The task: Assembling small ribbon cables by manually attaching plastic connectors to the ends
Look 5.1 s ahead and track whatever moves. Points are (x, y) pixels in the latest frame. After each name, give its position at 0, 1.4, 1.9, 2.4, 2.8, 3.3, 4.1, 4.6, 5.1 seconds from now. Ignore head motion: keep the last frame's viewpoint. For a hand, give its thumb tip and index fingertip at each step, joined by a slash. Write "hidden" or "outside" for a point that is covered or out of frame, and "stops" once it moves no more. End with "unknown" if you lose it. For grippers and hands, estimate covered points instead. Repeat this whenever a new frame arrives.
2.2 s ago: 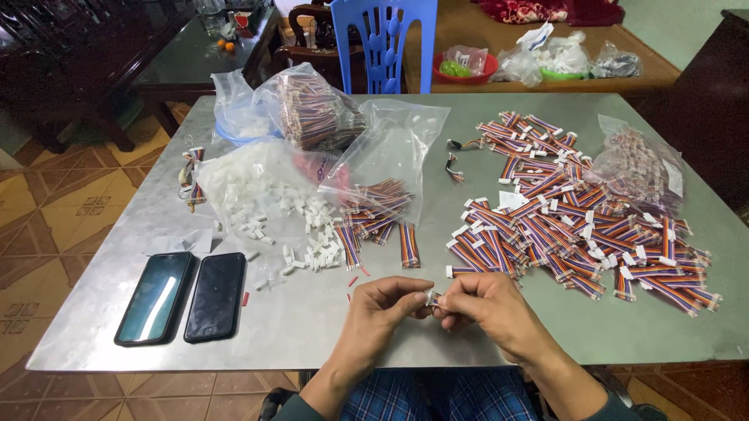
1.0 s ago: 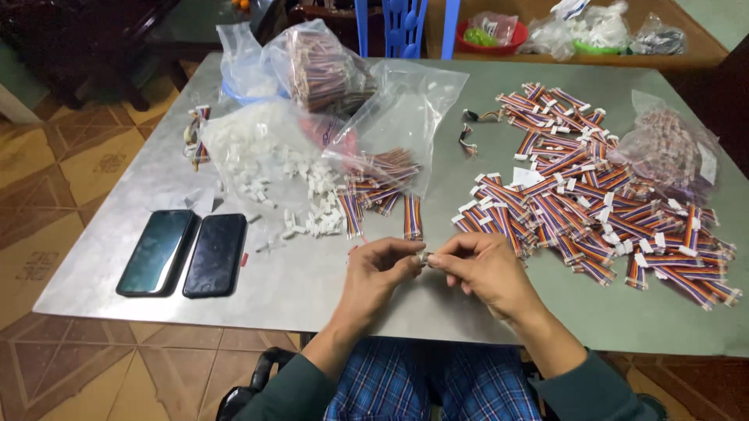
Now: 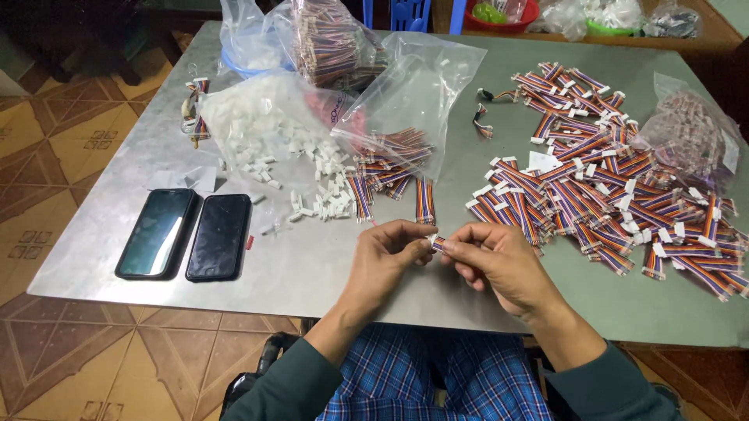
striped ribbon cable: (446, 248) (444, 250) (445, 245) (476, 233) (487, 233) hidden hidden hidden hidden
white plastic connector: (433, 240) (436, 239) (435, 234) (458, 223) hidden hidden hidden hidden hidden
striped ribbon cable: (358, 199) (358, 199) (358, 199) (358, 199) (358, 199) (428, 231) (457, 225) (461, 222) (460, 238)
left hand: (429, 242)/(435, 231) (435, 238)/(436, 253) (429, 232)/(432, 246) (411, 227)/(398, 226) (353, 206)/(346, 211) (415, 242)/(407, 248) (451, 253)/(445, 262) (444, 250)/(444, 265) (451, 262)/(449, 275)
right hand: (443, 244)/(445, 254) (442, 245)/(436, 255) (433, 248)/(436, 256) (461, 235)/(460, 228) (466, 231)/(474, 212) (446, 242)/(442, 199) (439, 242)/(439, 241) (443, 240)/(448, 252) (450, 233)/(454, 248)

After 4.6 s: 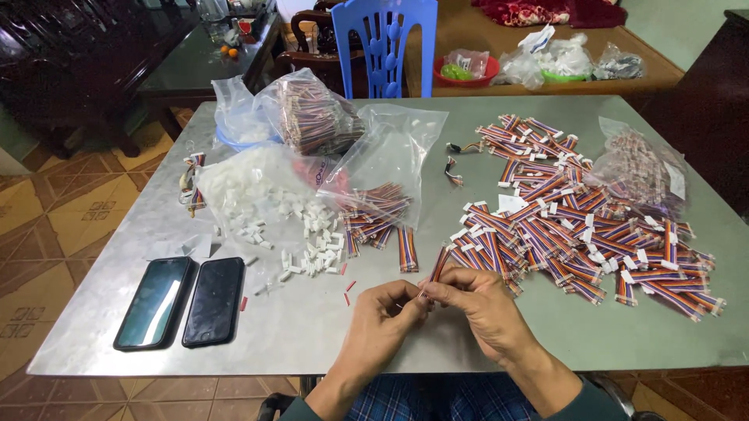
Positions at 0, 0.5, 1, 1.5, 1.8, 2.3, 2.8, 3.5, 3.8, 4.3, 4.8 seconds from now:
striped ribbon cable: (437, 271) (438, 286) (428, 325) (443, 332) (420, 293) (434, 283) (433, 281) (428, 288) (429, 289) (434, 295) (436, 300)
white plastic connector: hidden hidden hidden hidden hidden (320, 270) (388, 272) (414, 281) (417, 284) (421, 290) (424, 295)
left hand: (426, 298)/(428, 312) (435, 309)/(434, 322) (424, 296)/(419, 303) (436, 299)/(425, 311) (413, 281)/(404, 297) (332, 271)/(334, 270) (396, 278)/(393, 266) (410, 278)/(418, 270) (413, 282)/(422, 273) (416, 288)/(424, 279) (416, 297)/(427, 281)
right hand: (425, 288)/(431, 299) (431, 281)/(436, 295) (414, 311)/(423, 320) (423, 321)/(438, 326) (415, 297)/(412, 298) (428, 283)/(436, 295) (429, 281)/(439, 296) (426, 289)/(423, 299) (427, 290)/(423, 301) (431, 292)/(435, 305) (434, 300)/(437, 310)

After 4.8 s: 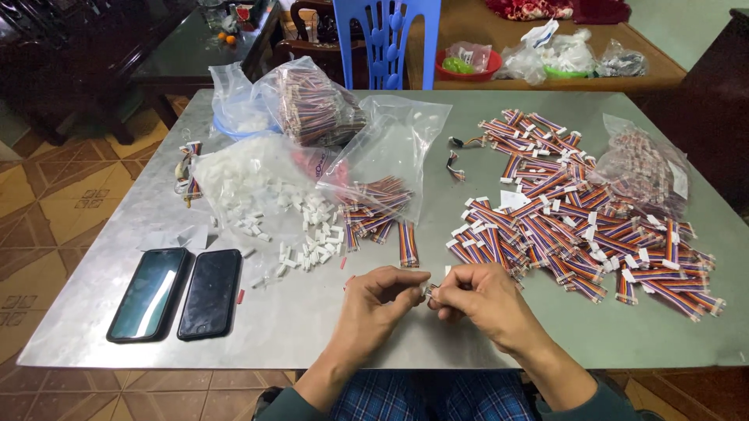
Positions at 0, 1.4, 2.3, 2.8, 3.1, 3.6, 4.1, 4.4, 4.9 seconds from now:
striped ribbon cable: (439, 296) (434, 296) (428, 291) (429, 290) (428, 290) (425, 285) (454, 267) (465, 272) hidden
white plastic connector: (425, 290) (421, 290) (418, 282) (416, 278) (417, 279) (413, 275) (436, 257) (449, 271) hidden
striped ribbon cable: (405, 244) (405, 244) (405, 244) (405, 244) (405, 244) (405, 244) (405, 244) (402, 243) (392, 264)
left hand: (417, 292)/(428, 276) (415, 292)/(427, 283) (414, 276)/(415, 294) (412, 271)/(411, 295) (413, 273)/(415, 292) (408, 268)/(407, 291) (414, 274)/(418, 247) (391, 269)/(395, 270) (380, 275)/(383, 274)
right hand: (434, 295)/(437, 306) (425, 295)/(433, 307) (422, 288)/(421, 296) (421, 278)/(420, 296) (418, 289)/(423, 299) (417, 288)/(423, 305) (441, 268)/(442, 280) (460, 258)/(462, 265) (407, 305)/(399, 276)

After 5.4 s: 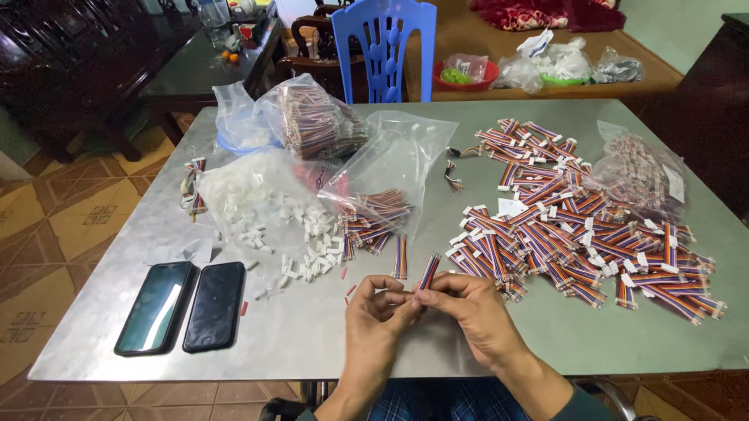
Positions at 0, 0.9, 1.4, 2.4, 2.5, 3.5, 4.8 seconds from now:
striped ribbon cable: (427, 277) (427, 338) (440, 341) (429, 291) (427, 290) (424, 293) (430, 302)
left hand: (419, 301)/(400, 291) (418, 303)/(415, 308) (426, 304)/(424, 310) (330, 267)/(326, 267) (350, 265)/(346, 264) (410, 283)/(413, 280) (415, 301)/(419, 293)
right hand: (417, 295)/(418, 302) (412, 320)/(432, 331) (421, 320)/(438, 331) (423, 291)/(423, 297) (424, 290)/(426, 301) (423, 295)/(420, 303) (426, 301)/(430, 310)

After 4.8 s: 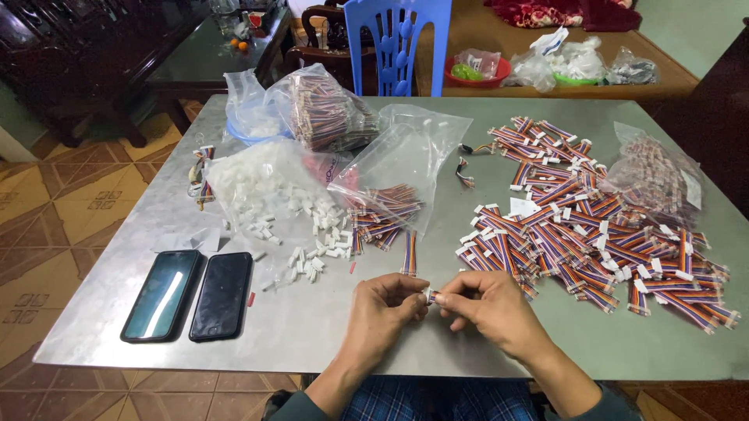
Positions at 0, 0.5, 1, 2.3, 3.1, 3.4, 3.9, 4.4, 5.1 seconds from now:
striped ribbon cable: (441, 299) (442, 296) (439, 301) (435, 293) (461, 277) (482, 274) hidden hidden hidden
white plastic connector: (428, 295) (429, 292) (427, 292) (424, 284) (441, 268) (464, 273) hidden hidden hidden
striped ribbon cable: (410, 253) (410, 253) (410, 253) (410, 253) (410, 253) (403, 253) (384, 269) (436, 265) (446, 294)
left hand: (424, 297)/(428, 289) (426, 296)/(431, 287) (422, 296)/(428, 287) (419, 278)/(420, 298) (418, 281)/(424, 260) (396, 286)/(398, 286) (363, 286)/(371, 279) (431, 292)/(413, 266) (442, 321)/(437, 282)
right hand: (436, 298)/(439, 307) (435, 294)/(440, 306) (433, 299)/(438, 309) (423, 298)/(428, 303) (447, 278)/(446, 285) (465, 274)/(464, 257) (449, 285)/(448, 274) (428, 293)/(423, 292) (440, 285)/(448, 294)

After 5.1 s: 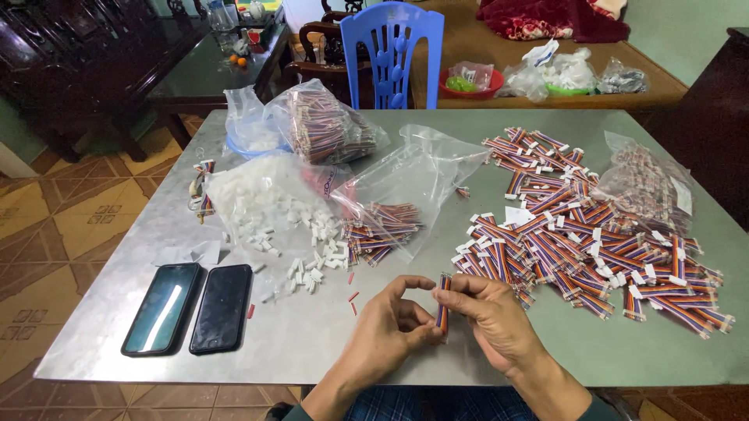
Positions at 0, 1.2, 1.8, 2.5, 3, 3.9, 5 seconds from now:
striped ribbon cable: (444, 304) (446, 341) (430, 296) (451, 280) (439, 293) (436, 298) (442, 310)
white plastic connector: hidden hidden hidden (328, 280) (365, 289) (422, 292) (428, 304)
left hand: (440, 331)/(434, 292) (431, 306)/(429, 312) (429, 300)/(427, 285) (335, 290)/(342, 271) (380, 286)/(380, 284) (421, 293)/(426, 284) (426, 306)/(431, 292)
right hand: (438, 295)/(446, 303) (427, 320)/(443, 328) (433, 300)/(430, 303) (450, 285)/(453, 291) (434, 296)/(440, 305) (436, 301)/(435, 312) (440, 308)/(445, 319)

